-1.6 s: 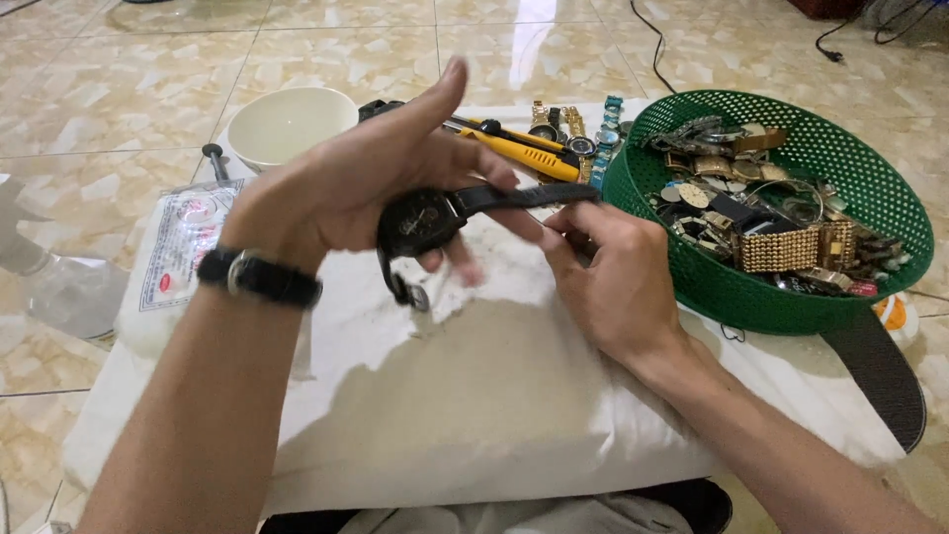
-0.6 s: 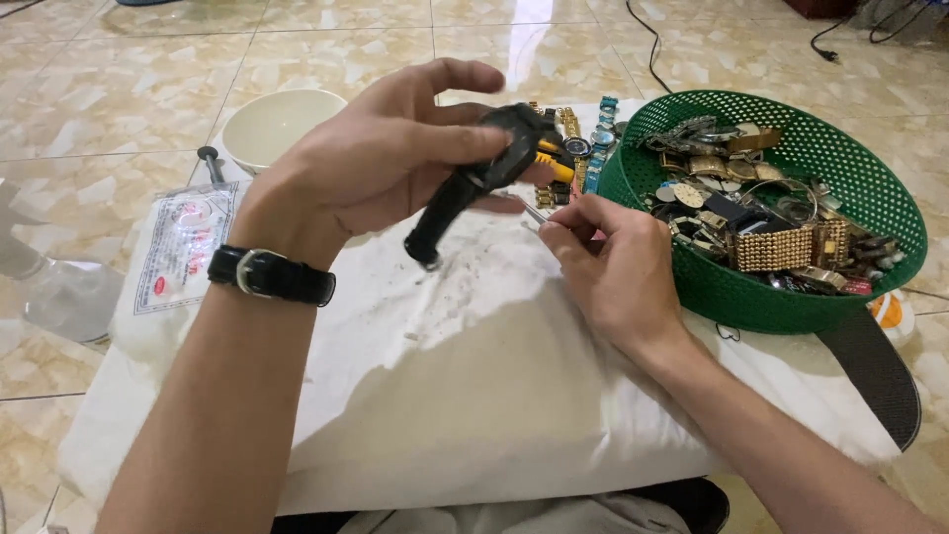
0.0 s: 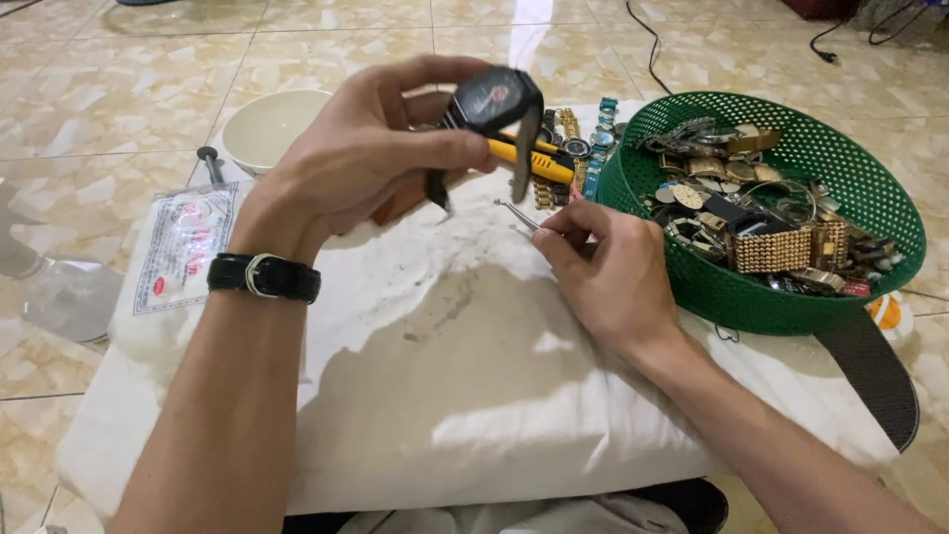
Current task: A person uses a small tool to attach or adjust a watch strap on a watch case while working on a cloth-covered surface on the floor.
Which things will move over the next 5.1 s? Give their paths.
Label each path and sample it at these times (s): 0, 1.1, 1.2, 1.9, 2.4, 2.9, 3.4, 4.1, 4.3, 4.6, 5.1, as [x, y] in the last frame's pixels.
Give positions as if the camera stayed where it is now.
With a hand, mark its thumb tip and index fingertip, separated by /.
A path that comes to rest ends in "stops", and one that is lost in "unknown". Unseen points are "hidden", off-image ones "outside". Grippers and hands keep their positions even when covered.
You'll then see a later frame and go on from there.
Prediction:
black leather-strap watch with rose-gold dial details: [494, 104] [434, 109] stops
left hand: [477, 153]/[488, 72] [385, 39]/[472, 97] [385, 42]/[470, 96] [389, 44]/[472, 90] [398, 50]/[472, 93] stops

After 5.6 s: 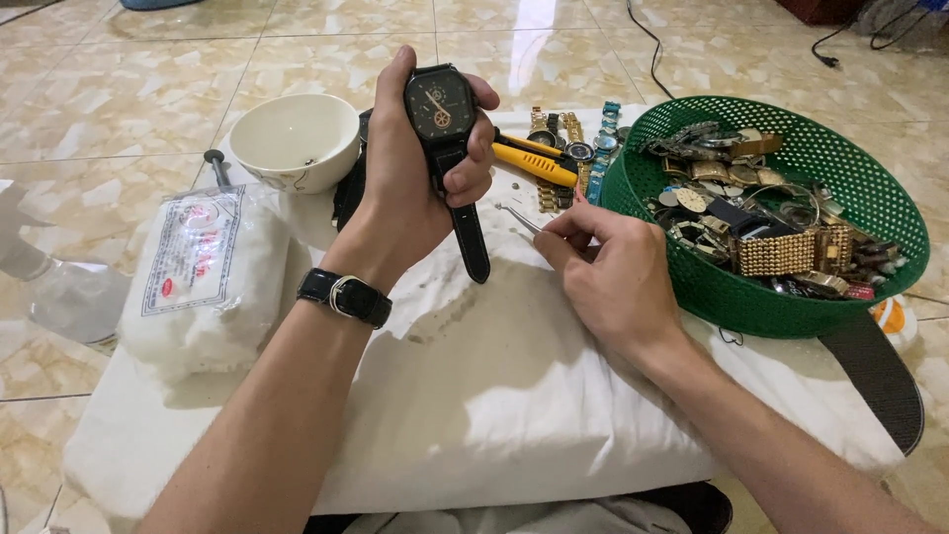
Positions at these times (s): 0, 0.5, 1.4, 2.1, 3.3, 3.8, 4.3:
black leather-strap watch with rose-gold dial details: [440, 110] [441, 110] [436, 109] [437, 114] [488, 172] [490, 177] [495, 181]
thin metal tweezer-like tool: [529, 224] [528, 224] [528, 224] [531, 221] [535, 196] [525, 203] [529, 188]
left hand: [404, 51]/[479, 98] [402, 52]/[482, 92] [399, 51]/[468, 101] [399, 55]/[470, 102] [444, 116]/[514, 173] [453, 125]/[516, 181] [458, 122]/[515, 209]
right hand: [543, 244]/[539, 247] [541, 243]/[537, 244] [543, 243]/[536, 247] [548, 242]/[544, 248] [536, 200]/[531, 210] [518, 205]/[520, 213] [538, 209]/[539, 211]

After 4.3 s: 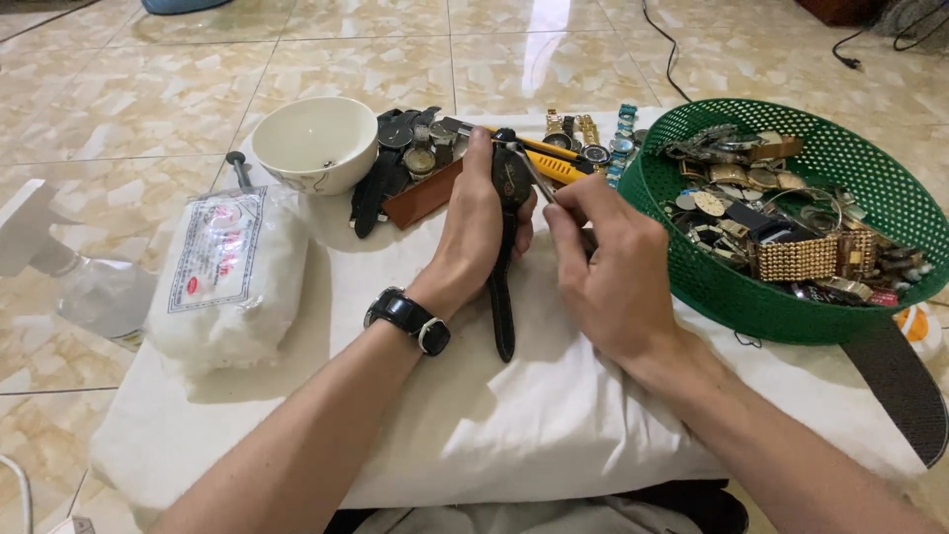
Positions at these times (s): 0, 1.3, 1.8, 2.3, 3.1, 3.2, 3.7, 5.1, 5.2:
black leather-strap watch with rose-gold dial details: [509, 179] [497, 170] [490, 162] [490, 166] [493, 161] [495, 161] [496, 161] [506, 163] [506, 164]
thin metal tweezer-like tool: [543, 187] [524, 204] [529, 210] [537, 213] [541, 222] [544, 219] [553, 212] [549, 213] [553, 207]
left hand: [472, 121]/[529, 207] [440, 123]/[520, 168] [434, 134]/[516, 166] [440, 136]/[522, 166] [442, 131]/[526, 165] [445, 130]/[527, 163] [448, 133]/[525, 161] [449, 115]/[510, 177] [454, 114]/[513, 173]
right hand: [551, 208]/[552, 210] [530, 214]/[528, 226] [534, 222]/[539, 232] [541, 225]/[545, 235] [548, 233]/[549, 242] [554, 229]/[555, 237] [559, 223]/[561, 233] [555, 223]/[559, 237] [563, 220]/[561, 230]

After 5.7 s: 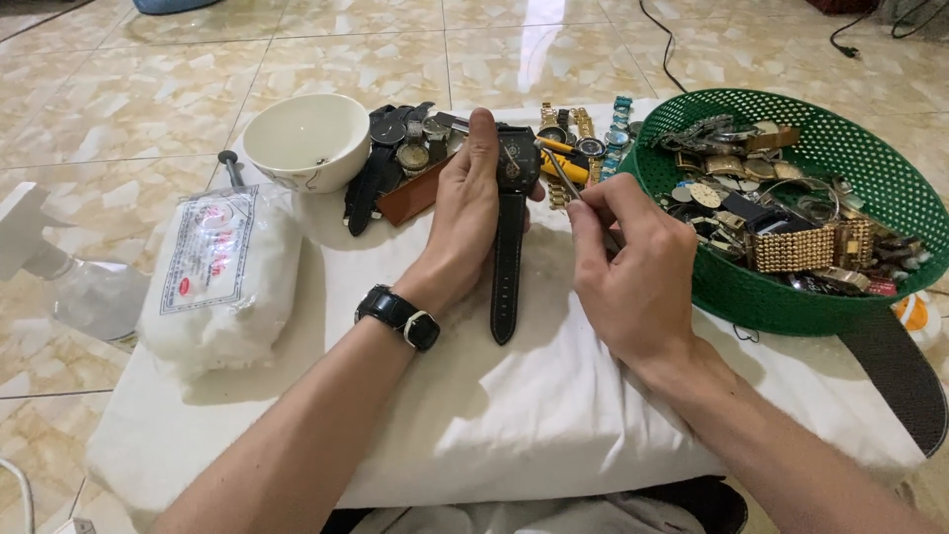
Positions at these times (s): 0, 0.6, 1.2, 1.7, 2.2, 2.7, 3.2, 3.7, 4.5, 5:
black leather-strap watch with rose-gold dial details: [515, 163] [521, 168] [527, 171] stops
thin metal tweezer-like tool: [566, 181] [560, 179] [568, 178] [551, 180] [550, 183] [561, 180] [556, 182] [546, 194] [541, 191] [553, 184]
left hand: [476, 114]/[524, 167] [498, 126]/[533, 121] [505, 128]/[540, 130] [518, 126]/[539, 118] [504, 127]/[532, 127] [510, 126]/[538, 134] [500, 134]/[535, 146] [523, 123]/[533, 136] [505, 138]/[537, 137] [497, 140]/[527, 147]
right hand: [576, 204]/[577, 206] [569, 195]/[570, 205] [577, 197]/[575, 203] [565, 200]/[563, 206] [564, 203]/[561, 209] [571, 200]/[571, 202] [565, 203]/[566, 205] [558, 214]/[556, 216] [551, 206]/[552, 212] [561, 202]/[565, 209]

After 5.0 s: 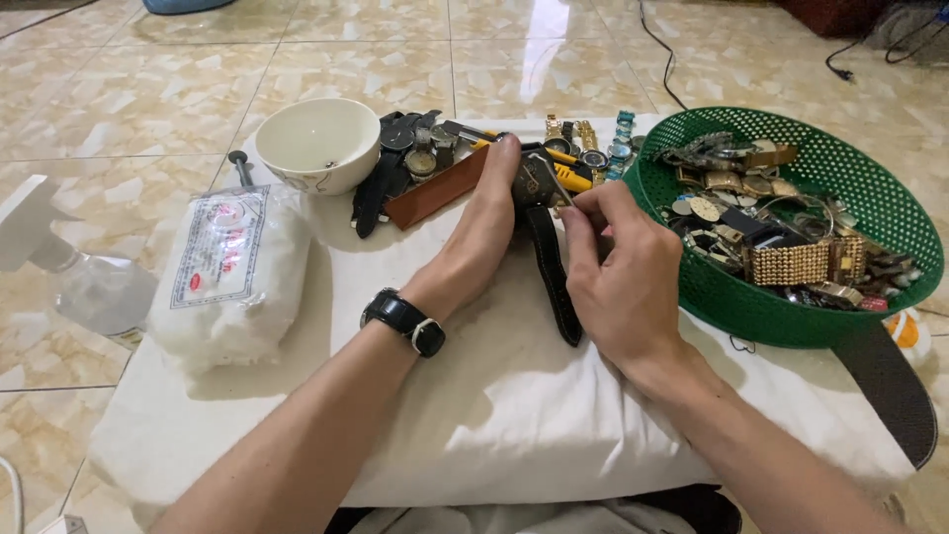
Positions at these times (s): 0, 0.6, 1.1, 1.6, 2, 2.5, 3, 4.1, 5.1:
thin metal tweezer-like tool: [560, 190] [566, 191] [563, 186] [563, 184] [559, 202] [552, 196] [548, 196] [540, 197] [569, 196]
left hand: [506, 145]/[535, 153] [523, 138]/[525, 141] [513, 148]/[537, 164] [509, 146]/[536, 160] [509, 150]/[528, 172] [540, 140]/[520, 141] [532, 148]/[542, 150] [503, 142]/[531, 153] [515, 154]/[545, 157]
right hand: [569, 208]/[571, 215] [576, 209]/[570, 210] [572, 209]/[573, 209] [572, 207]/[573, 209] [568, 210]/[563, 210] [561, 212]/[560, 218] [559, 212]/[557, 220] [547, 215]/[549, 220] [573, 204]/[565, 215]

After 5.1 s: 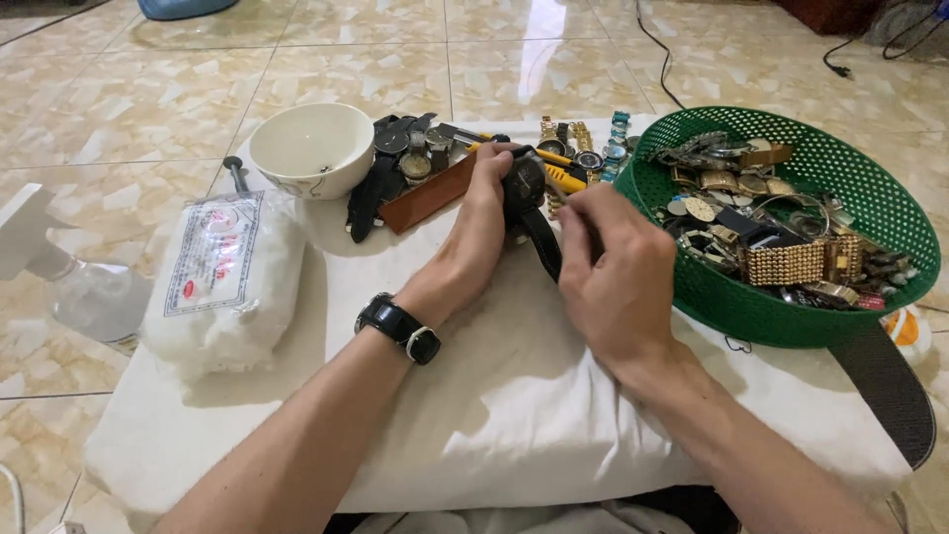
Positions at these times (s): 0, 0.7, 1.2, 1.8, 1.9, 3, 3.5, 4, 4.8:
black leather-strap watch with rose-gold dial details: [523, 184] [523, 184] [522, 182] [520, 181] [523, 184] [513, 181] [508, 181] [497, 179] [493, 179]
thin metal tweezer-like tool: [560, 196] [555, 185] [555, 188] [547, 190] [551, 187] [560, 186] [552, 189] [545, 193] [538, 202]
left hand: [505, 154]/[537, 157] [496, 150]/[524, 161] [496, 148]/[518, 152] [494, 144]/[530, 169] [494, 145]/[536, 166] [483, 144]/[522, 170] [476, 135]/[517, 173] [459, 135]/[506, 179] [459, 147]/[503, 184]
right hand: [564, 203]/[556, 215] [565, 205]/[560, 215] [566, 203]/[558, 215] [553, 203]/[549, 216] [559, 202]/[557, 212] [571, 204]/[566, 212] [560, 205]/[561, 211] [554, 211]/[552, 217] [548, 215]/[547, 233]

